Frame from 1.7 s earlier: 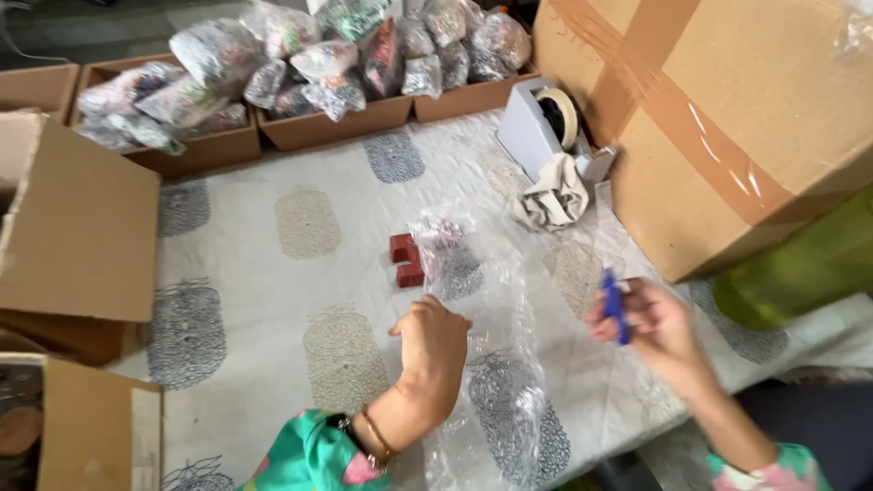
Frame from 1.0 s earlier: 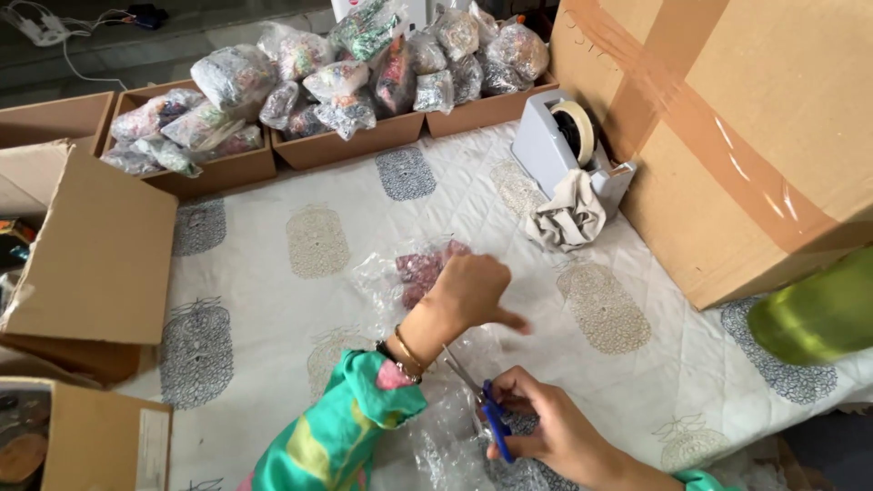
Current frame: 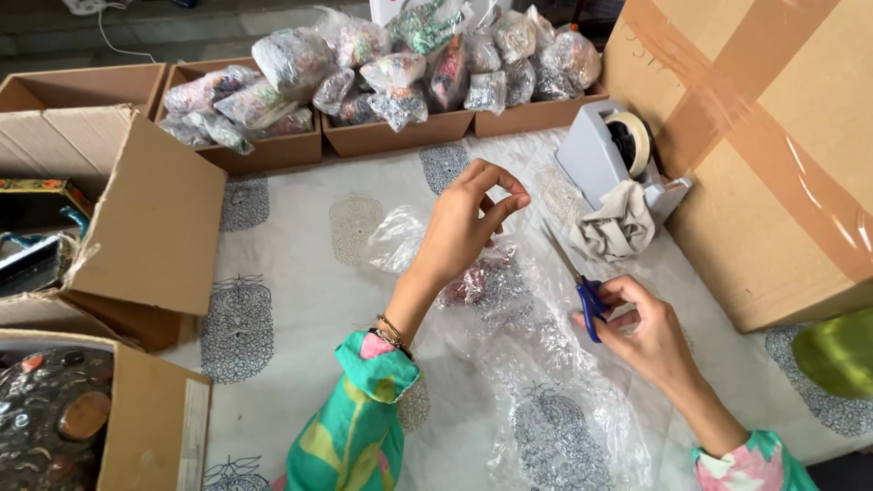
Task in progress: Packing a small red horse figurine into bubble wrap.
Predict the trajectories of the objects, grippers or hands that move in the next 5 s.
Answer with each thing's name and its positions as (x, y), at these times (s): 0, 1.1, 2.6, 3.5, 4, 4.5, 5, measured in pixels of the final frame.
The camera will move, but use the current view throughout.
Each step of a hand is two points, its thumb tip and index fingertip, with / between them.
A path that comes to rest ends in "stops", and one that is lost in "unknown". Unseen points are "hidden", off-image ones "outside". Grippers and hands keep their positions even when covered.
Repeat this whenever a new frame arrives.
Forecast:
blue-handled scissors: (581, 286) (567, 290) (575, 289) (653, 305) stops
clear bubble wrap sheet: (525, 327) (522, 331) (529, 333) (540, 327) (523, 271) (524, 256) (525, 253)
left hand: (528, 202)/(517, 198) (553, 235)/(542, 226) (532, 200)/(532, 206) (251, 232)/(255, 222) (294, 200)/(276, 197) (315, 174)/(318, 178) (375, 205)/(386, 189)
right hand: (581, 320)/(593, 302) (588, 324)/(591, 313) (586, 323)/(596, 308) (710, 294)/(721, 297) (534, 289)/(537, 276) (483, 308)/(485, 276) (484, 314)/(484, 280)

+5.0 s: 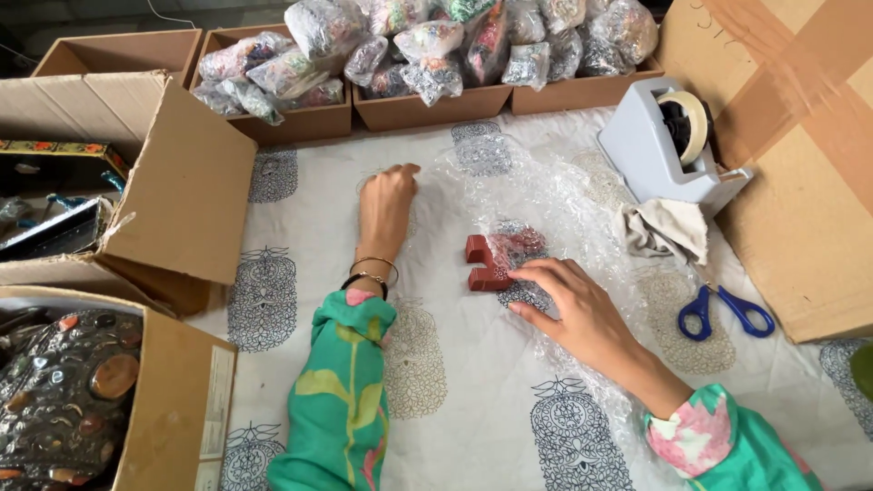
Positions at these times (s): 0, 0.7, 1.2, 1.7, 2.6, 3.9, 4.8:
red horse figurine: (499, 259) (499, 259) (499, 259) (499, 259) (499, 259) (499, 259) (478, 282)
clear bubble wrap sheet: (559, 245) (563, 249) (589, 291) (534, 268) (518, 258) (478, 248) (452, 232)
left hand: (405, 187)/(418, 172) (344, 160)/(310, 180) (461, 189)/(444, 120) (427, 187)/(404, 183) (329, 200)/(333, 186) (347, 177)/(321, 138) (442, 280)/(405, 221)
right hand: (512, 310)/(515, 274) (515, 313)/(516, 275) (600, 283)/(603, 226) (716, 252)/(613, 224) (703, 226)/(708, 206) (548, 327)/(546, 252) (457, 300)/(485, 255)

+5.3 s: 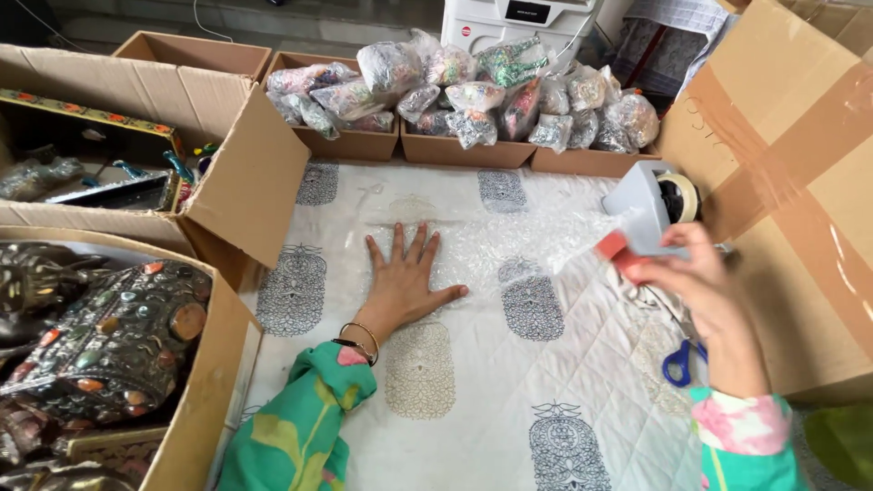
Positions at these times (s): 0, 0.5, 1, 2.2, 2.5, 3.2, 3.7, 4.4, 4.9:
red horse figurine: (622, 255) (551, 237) (568, 237) stops
blue-handled scissors: (683, 356) (683, 356) (683, 356) (870, 446) (761, 325) (612, 334) (583, 351) (609, 359) (605, 344)
clear bubble wrap sheet: (484, 248) (486, 263) stops
left hand: (466, 291)/(435, 234) (510, 316)/(453, 252) (484, 285)/(451, 249) (513, 305)/(488, 251) (512, 303)/(487, 250) (522, 324)/(486, 243) (526, 328)/(489, 243) (573, 357)/(589, 297) (460, 215)/(459, 206)
right hand: (631, 280)/(652, 246) (543, 267)/(559, 243) (645, 284)/(658, 272) outside (745, 364)/(749, 324) (636, 374)/(646, 348) (608, 372)/(607, 398) (635, 385)/(633, 399) (633, 358)/(621, 380)

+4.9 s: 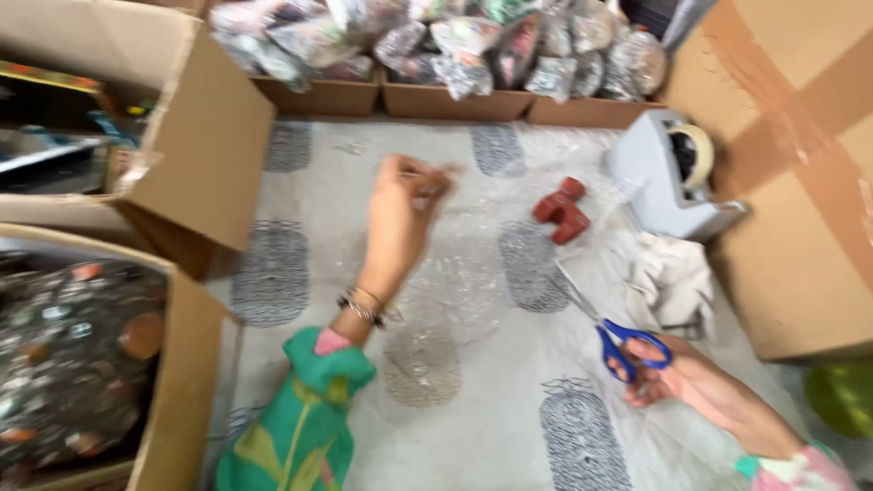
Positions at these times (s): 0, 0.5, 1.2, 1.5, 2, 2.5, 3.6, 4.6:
blue-handled scissors: (611, 333) (607, 343) (592, 327) (579, 312) (571, 310) (566, 306) (555, 290) (536, 265)
left hand: (448, 189)/(447, 180) (333, 161)/(324, 152) (530, 309)/(500, 221) (535, 320)/(499, 223) (525, 287)/(477, 216) (527, 296)/(479, 217) (531, 305)/(483, 224) (529, 306)/(484, 223)
right hand: (637, 343)/(622, 364) (634, 358)/(621, 380) (616, 342)/(607, 366) (599, 329)/(595, 350) (591, 332)/(594, 347) (586, 325)/(590, 344) (562, 305)/(574, 325) (542, 280)/(557, 295)

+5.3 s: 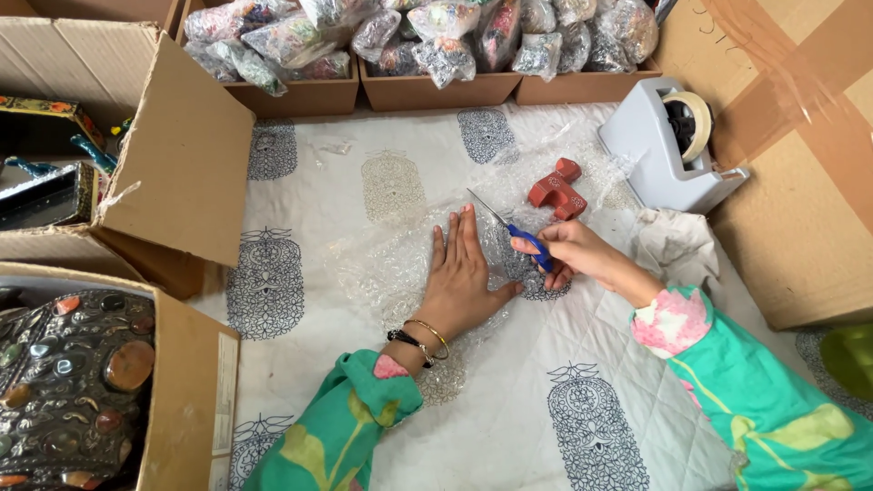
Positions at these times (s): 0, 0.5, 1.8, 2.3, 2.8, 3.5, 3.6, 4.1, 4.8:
red horse figurine: (558, 190) (558, 190) (558, 190) (552, 190) (611, 148) (538, 185) (533, 181) (450, 271) (477, 263)
blue-handled scissors: (514, 232) (503, 217) (696, 324) (704, 327) (720, 333) stops
clear bubble wrap sheet: (450, 248) (431, 261) (417, 269) (403, 271) (393, 270) (444, 302) (443, 301) (443, 298) (450, 293)
bubble wrap offcut: hidden hidden (577, 193) (577, 193) (583, 181) (534, 242) (530, 246) (566, 208) (566, 208)
left hand: (521, 289)/(467, 210) (520, 292)/(468, 213) (516, 289)/(465, 216) (515, 289)/(460, 213) (514, 291)/(463, 210) (516, 260)/(482, 170) (505, 249)/(484, 173) (406, 237)/(416, 221) (382, 247)/(401, 214)
right hand: (520, 244)/(539, 262) (503, 224)/(521, 248) (709, 342)/(719, 305) (565, 198)/(587, 170) (598, 155)/(605, 130) (541, 192)/(539, 154) (542, 186)/(536, 149) (456, 315)/(430, 248) (505, 302)/(464, 244)

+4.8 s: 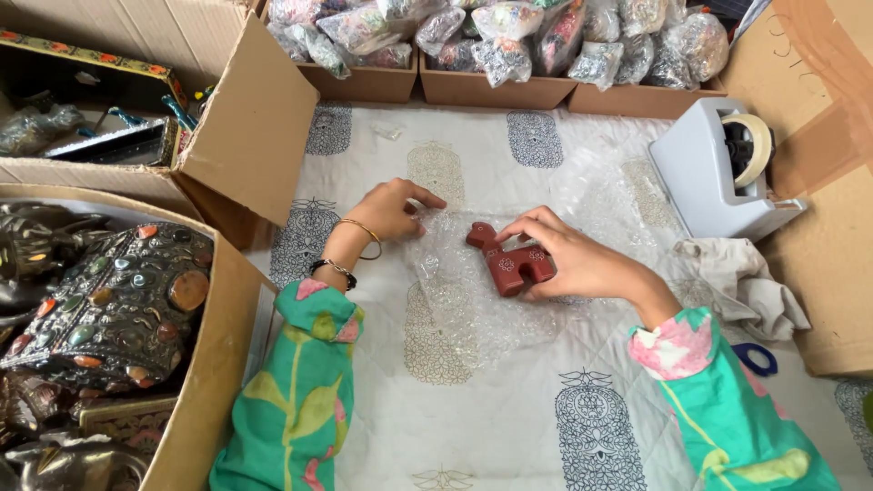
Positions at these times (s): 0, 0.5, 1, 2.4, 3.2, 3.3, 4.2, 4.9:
red horse figurine: (510, 261) (510, 258) (510, 258) (499, 244) (510, 270) (508, 269) (528, 266) (527, 272)
clear bubble wrap sheet: (480, 286) (482, 284) (487, 278) (501, 263) (517, 299) (516, 300) (525, 271) (527, 273)
bubble wrap offcut: (607, 211) (711, 181) (656, 207) stops
left hand: (421, 233)/(444, 204) (403, 220)/(413, 185) (424, 220)/(421, 191) (466, 207)/(460, 189) (483, 237)/(478, 230) (490, 236)/(475, 227) (523, 244)/(519, 232) (500, 292)/(500, 243)
right hand: (533, 301)/(500, 239) (629, 226)/(598, 202) (549, 234)/(564, 221) (498, 263)/(500, 207) (522, 287)/(513, 237) (523, 287)/(518, 251) (550, 235)/(529, 212) (540, 252)/(531, 236)

